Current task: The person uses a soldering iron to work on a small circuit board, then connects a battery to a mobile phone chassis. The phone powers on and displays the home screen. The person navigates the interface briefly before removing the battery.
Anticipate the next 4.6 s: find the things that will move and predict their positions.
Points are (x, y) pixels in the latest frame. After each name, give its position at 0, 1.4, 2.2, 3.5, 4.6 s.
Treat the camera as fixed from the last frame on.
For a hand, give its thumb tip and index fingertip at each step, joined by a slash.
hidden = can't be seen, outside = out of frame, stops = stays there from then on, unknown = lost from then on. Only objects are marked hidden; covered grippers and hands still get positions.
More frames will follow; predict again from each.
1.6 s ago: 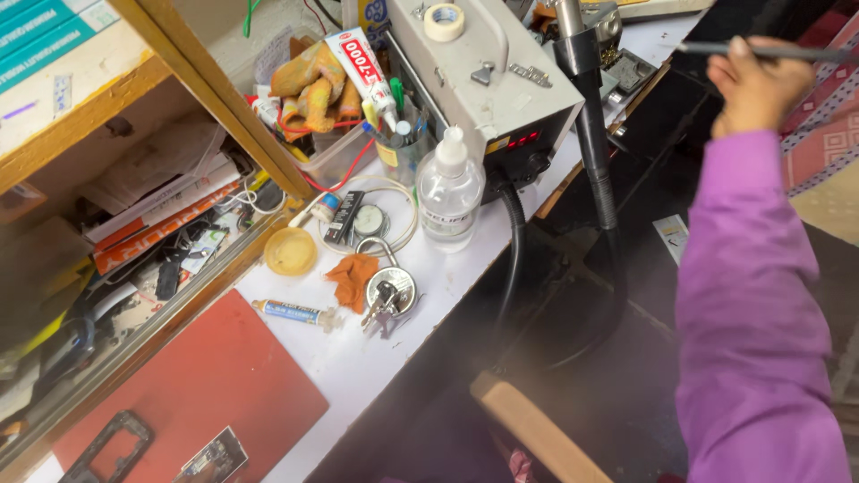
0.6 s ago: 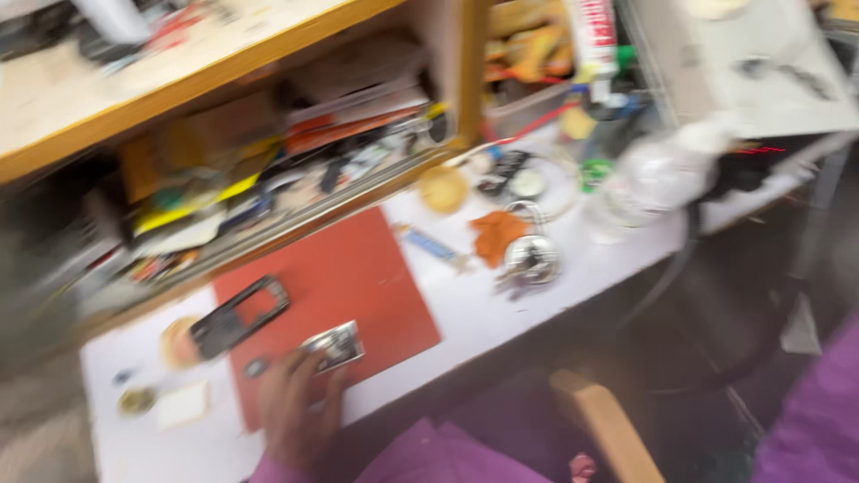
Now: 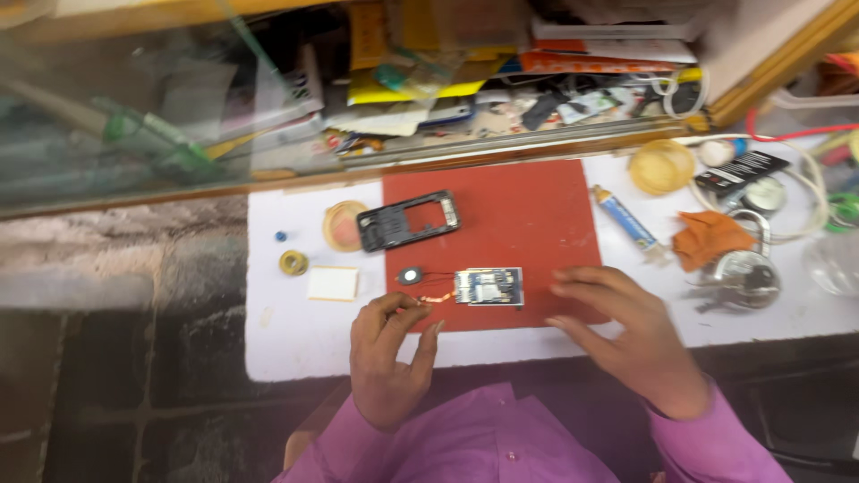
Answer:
phone circuit board with screen and keypad: (489, 286) (512, 299) (524, 293) (524, 243) (518, 237)
black phone battery: (740, 173) (740, 173) (740, 173) (718, 189) (552, 243)
left hand: (434, 323)/(422, 304) (489, 319)/(501, 275) (504, 321)/(513, 276) (521, 235)/(525, 226) (507, 220)/(516, 216)
right hand: (563, 325)/(565, 289) (507, 319)/(513, 278) (533, 302)/(541, 265) (714, 210)/(723, 166) (557, 268)/(561, 229)

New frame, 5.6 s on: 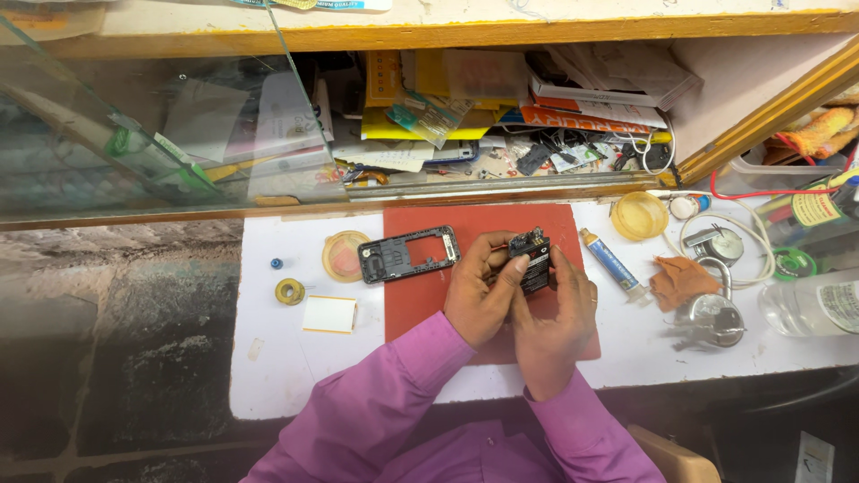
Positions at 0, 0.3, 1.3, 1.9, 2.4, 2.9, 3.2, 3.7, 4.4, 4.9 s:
phone circuit board with screen and keypad: (528, 252) (512, 257) (521, 252) (530, 256) (534, 258) (530, 260) (530, 263) (536, 265) (538, 271) (542, 311)
black phone battery: (534, 271) (562, 262) (531, 263) (537, 270) (540, 274) (534, 290) (535, 294) (541, 296) (543, 301) hidden
left hand: (520, 261)/(519, 240) (494, 241)/(505, 233) (521, 266)/(514, 242) (528, 272)/(521, 249) (530, 272)/(523, 255) (531, 274)/(525, 259) (534, 276)/(527, 261) (538, 280)/(533, 265) (541, 286)/(534, 273) (529, 320)/(536, 307)
right hand: (514, 281)/(555, 248) (541, 277)/(563, 244) (523, 283)/(549, 245) (509, 285)/(561, 245) (514, 290)/(562, 249) (521, 317)/(558, 255) (521, 317)/(557, 263) (525, 318)/(545, 269) (526, 317)/(552, 274) (612, 324)/(592, 305)

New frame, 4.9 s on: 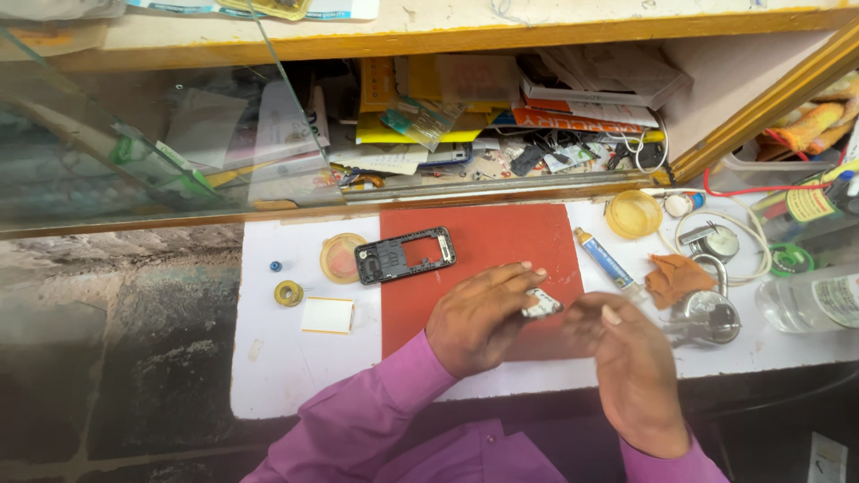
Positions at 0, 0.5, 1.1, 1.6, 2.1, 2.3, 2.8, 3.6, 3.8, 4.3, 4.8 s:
phone circuit board with screen and keypad: (536, 303) (516, 326) stops
left hand: (523, 313)/(529, 299) (528, 357)/(535, 361) (518, 346)/(539, 363) (527, 353)/(538, 364) (528, 355)/(537, 361) (530, 357)/(537, 362) (517, 359)/(535, 356) (514, 363)/(535, 354) stops
right hand: (605, 315)/(586, 298) (566, 347)/(538, 348) (550, 350)/(532, 350) (547, 350)/(531, 350) (549, 347)/(533, 349) (548, 347)/(533, 349) (548, 348)/(534, 351) (547, 347)/(536, 350) (547, 347)/(535, 349) (557, 342)/(530, 344) (557, 340)/(531, 342)

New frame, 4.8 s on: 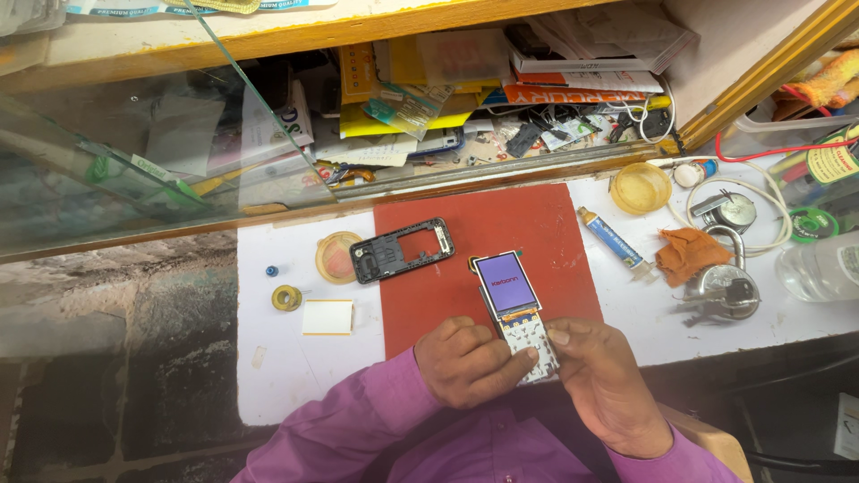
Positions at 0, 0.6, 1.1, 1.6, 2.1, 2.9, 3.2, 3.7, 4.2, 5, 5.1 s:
phone circuit board with screen and keypad: (517, 314) (517, 313) (517, 313) (517, 313) (517, 312) (518, 313) (518, 313) (518, 313) (518, 310) (497, 273) (484, 252)
black phone battery: hidden hidden hidden hidden hidden hidden hidden hidden hidden (506, 281) (496, 255)
left hand: (510, 361)/(534, 351) (510, 360)/(535, 350) (510, 360)/(535, 350) (509, 359)/(534, 349) (510, 360)/(535, 350) (509, 360)/(536, 350) (509, 360)/(534, 350) (510, 360)/(535, 350) (509, 351)/(530, 346) (495, 287)/(489, 273) (485, 266)/(478, 251)
right hand: (561, 332)/(535, 333) (558, 332)/(540, 338) (559, 331)/(540, 337) (558, 333)/(541, 337) (557, 331)/(540, 338) (558, 332)/(541, 337) (558, 331)/(542, 338) (559, 333)/(542, 337) (569, 325)/(537, 322) (608, 309)/(563, 320) (612, 307)/(567, 317)

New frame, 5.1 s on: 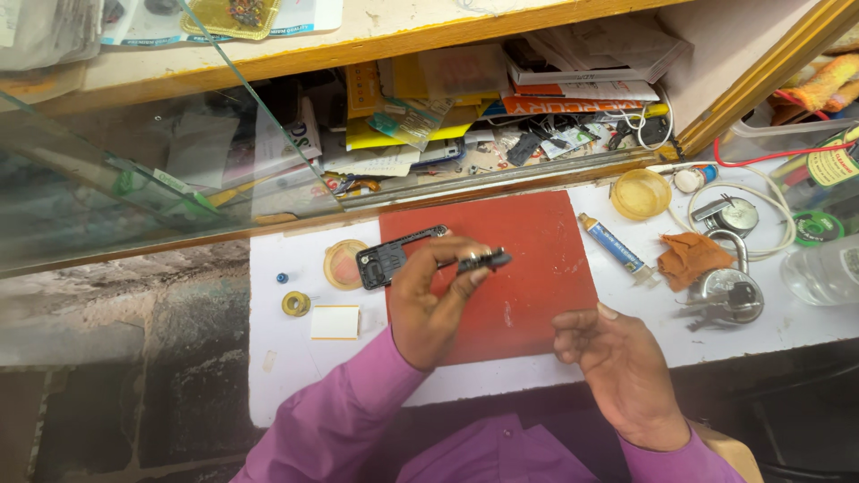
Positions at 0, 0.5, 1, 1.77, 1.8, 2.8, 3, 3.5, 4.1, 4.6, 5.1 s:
phone circuit board with screen and keypad: (481, 259) (454, 217) (467, 212) (478, 243) (488, 249) (527, 318) (531, 316) (530, 305) (516, 292) (513, 284) (513, 284)
black phone battery: (491, 262) (475, 221) (485, 221) (497, 242) (503, 252) hidden hidden hidden hidden hidden hidden
left hand: (481, 272)/(474, 258) (457, 212)/(455, 203) (467, 209)/(465, 197) (488, 256)/(481, 239) (490, 265)/(486, 249) (515, 344)/(540, 365) (521, 346)/(540, 360) (503, 329)/(507, 300) (509, 308)/(508, 289) (506, 296)/(505, 285) (506, 295)/(504, 283)
right hand: (608, 311)/(565, 322) (597, 306)/(562, 317) (583, 300)/(553, 307) (581, 303)/(549, 311) (581, 303)/(547, 312) (542, 335)/(529, 329) (543, 332)/(534, 323) (542, 321)/(533, 308) (527, 308)/(523, 291) stops

